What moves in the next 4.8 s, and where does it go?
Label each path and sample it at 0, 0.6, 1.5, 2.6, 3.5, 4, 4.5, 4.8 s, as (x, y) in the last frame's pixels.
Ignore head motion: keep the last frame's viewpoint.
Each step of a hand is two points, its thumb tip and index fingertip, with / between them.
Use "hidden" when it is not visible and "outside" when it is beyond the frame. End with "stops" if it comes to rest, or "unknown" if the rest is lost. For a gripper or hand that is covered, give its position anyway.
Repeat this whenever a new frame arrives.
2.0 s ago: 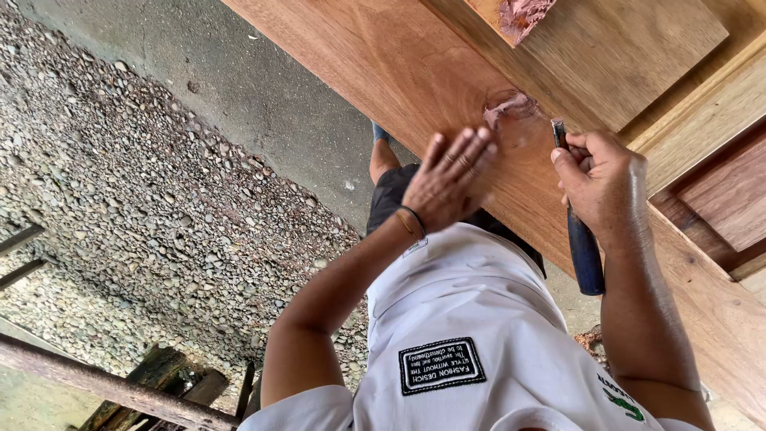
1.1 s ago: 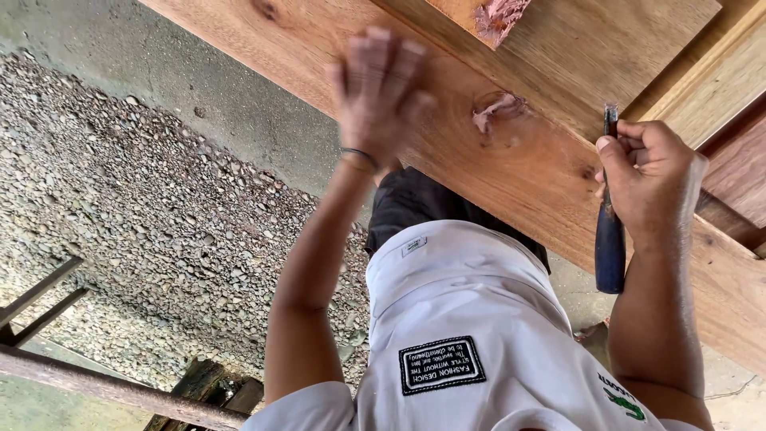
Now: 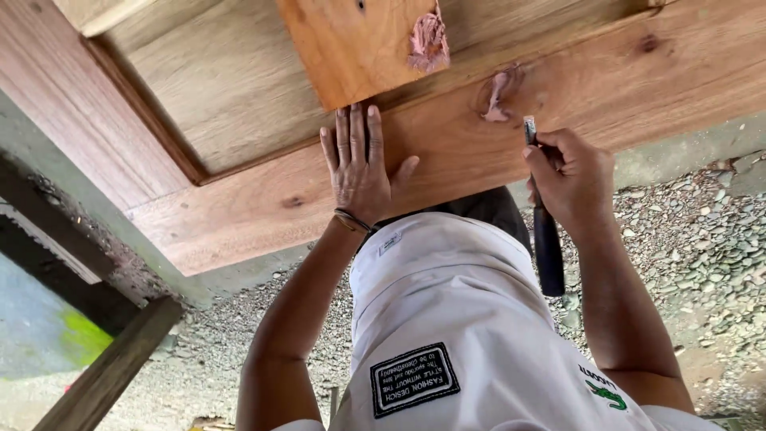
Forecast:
chisel with dark blue handle: (542, 208) (468, 202) (422, 187) (434, 197) (446, 191) (445, 209) (444, 191) (439, 193)
left hand: (418, 157)/(374, 108) (416, 176)/(409, 132) (406, 174)/(399, 130) (411, 178)/(392, 116) stops
right hand: (530, 147)/(532, 138) (481, 153)/(490, 144) (421, 126)/(432, 115) (438, 141)/(441, 127) (468, 142)/(477, 137) (464, 150)/(471, 147) (470, 139)/(477, 136) (465, 142)/(472, 143)

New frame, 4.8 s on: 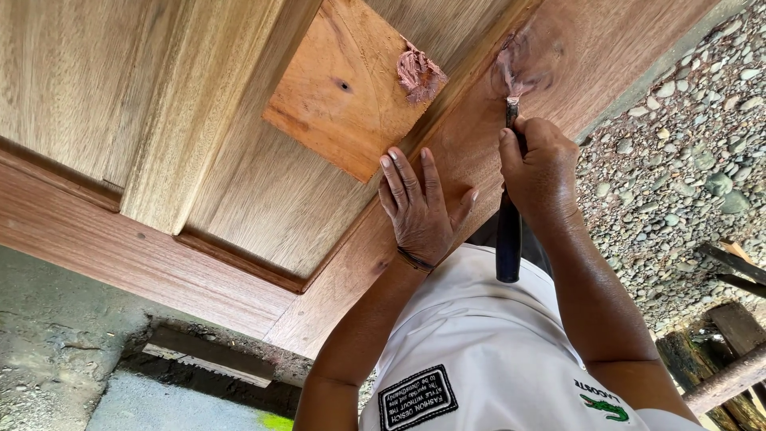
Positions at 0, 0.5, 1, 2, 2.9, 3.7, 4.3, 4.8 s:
right hand: (506, 129)/(515, 125) (506, 137)/(508, 127) (495, 129)/(505, 123) (491, 133)/(500, 131) (500, 130)/(508, 126) (494, 133)/(504, 129) (492, 128)/(498, 122) (502, 128)/(509, 120)

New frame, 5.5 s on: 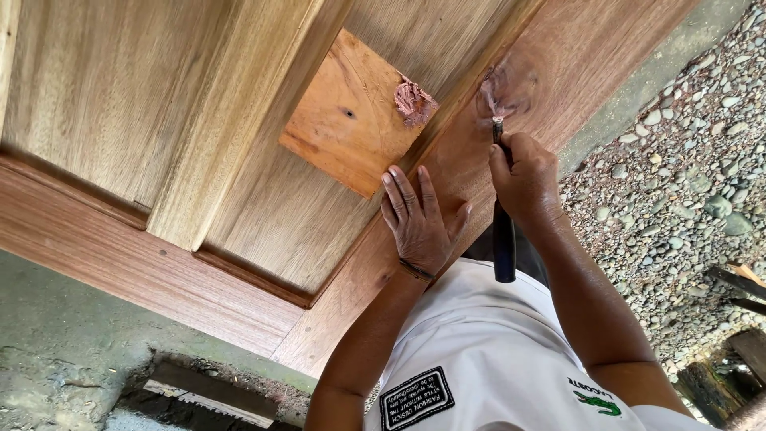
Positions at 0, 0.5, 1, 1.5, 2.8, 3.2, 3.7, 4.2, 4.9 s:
chisel with dark blue handle: (502, 201) (507, 214) (514, 199) (530, 200) (504, 210) (578, 123) (524, 117) (526, 87) outside
left hand: (470, 205)/(421, 169) (471, 205)/(421, 169) (471, 204)/(423, 168) (473, 206)/(422, 169) (471, 205)/(422, 170) (469, 203)/(422, 170) (466, 202)/(416, 169) (464, 197)/(410, 171) (454, 186)/(407, 170)
right hand: (494, 147)/(500, 143) (493, 155)/(501, 152) (502, 148)/(509, 144) (510, 145)/(517, 138) (493, 152)/(502, 148) (544, 117)/(535, 102) (446, 119)/(438, 105) (456, 123)/(443, 115) (527, 75)/(516, 73)

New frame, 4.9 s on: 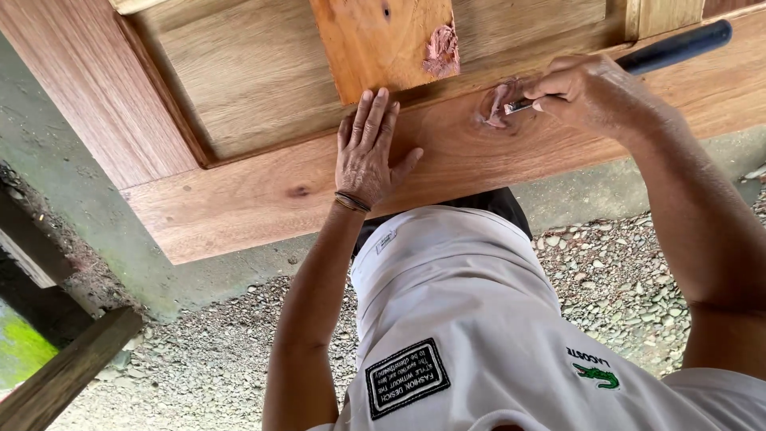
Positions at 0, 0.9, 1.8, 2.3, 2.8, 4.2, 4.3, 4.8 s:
chisel with dark blue handle: (618, 68) (613, 69) (640, 80) (623, 85) (511, 124) (631, 98) (630, 89) (617, 66)
right hand: (535, 103)/(528, 96) (531, 104)/(527, 102) (545, 114)/(531, 106) (535, 105)/(529, 96) (466, 83)/(465, 72) (555, 111)/(547, 96) (550, 111)/(539, 98) (532, 106)/(524, 102)

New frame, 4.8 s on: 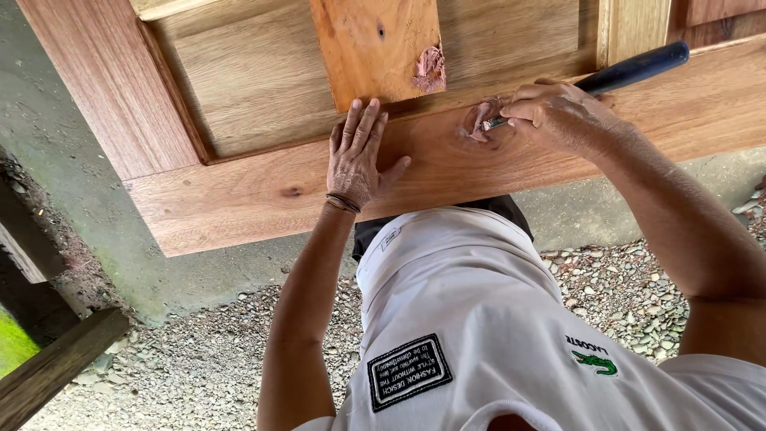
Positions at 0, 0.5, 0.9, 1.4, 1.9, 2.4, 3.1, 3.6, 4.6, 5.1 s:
chisel with dark blue handle: (586, 87) (592, 116) (591, 124) (585, 132) (602, 135) (599, 135) (602, 137) (595, 112) (592, 128) (594, 130)
right hand: (511, 121)/(503, 117) (518, 124)/(520, 136) (509, 128)/(513, 127) (507, 133)/(512, 136) (517, 128)/(518, 133) (514, 131)/(513, 131) (509, 136)/(511, 139) (523, 134)/(502, 135) (510, 137)/(510, 138) (519, 139)/(520, 145)

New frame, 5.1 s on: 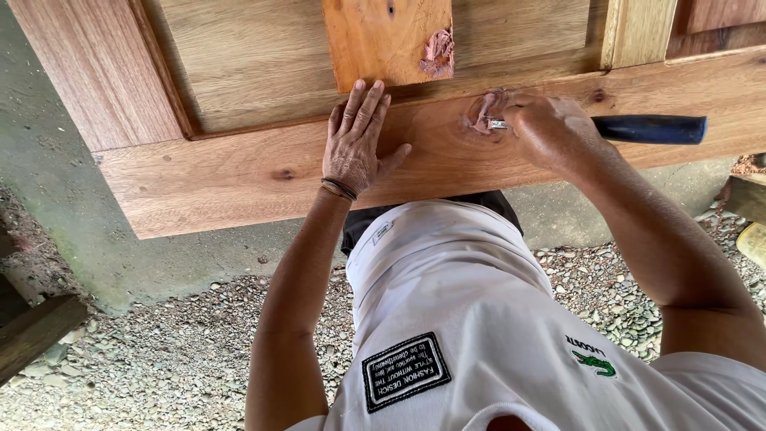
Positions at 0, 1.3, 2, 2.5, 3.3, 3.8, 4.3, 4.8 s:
chisel with dark blue handle: (598, 127) (511, 160) (589, 149) (587, 128) (654, 141) (642, 154) (582, 168) (466, 210)
square wooden board with pink putty: (388, 37) (397, 17) (443, 34) (448, 50) (460, 48) (459, 91) (442, 156) (377, 202)
left hand: (409, 143)/(387, 94) outside outside outside outside (394, 18)/outside (379, 83)/(385, 51) (305, 151)/(325, 112)
right hand: (524, 133)/(523, 139) (520, 94)/(501, 104) (587, 106)/(582, 95) (563, 109)/(565, 98) (635, 143)/(619, 126) (580, 165)/(577, 159) (627, 92)/(583, 114) (454, 161)/(458, 163)

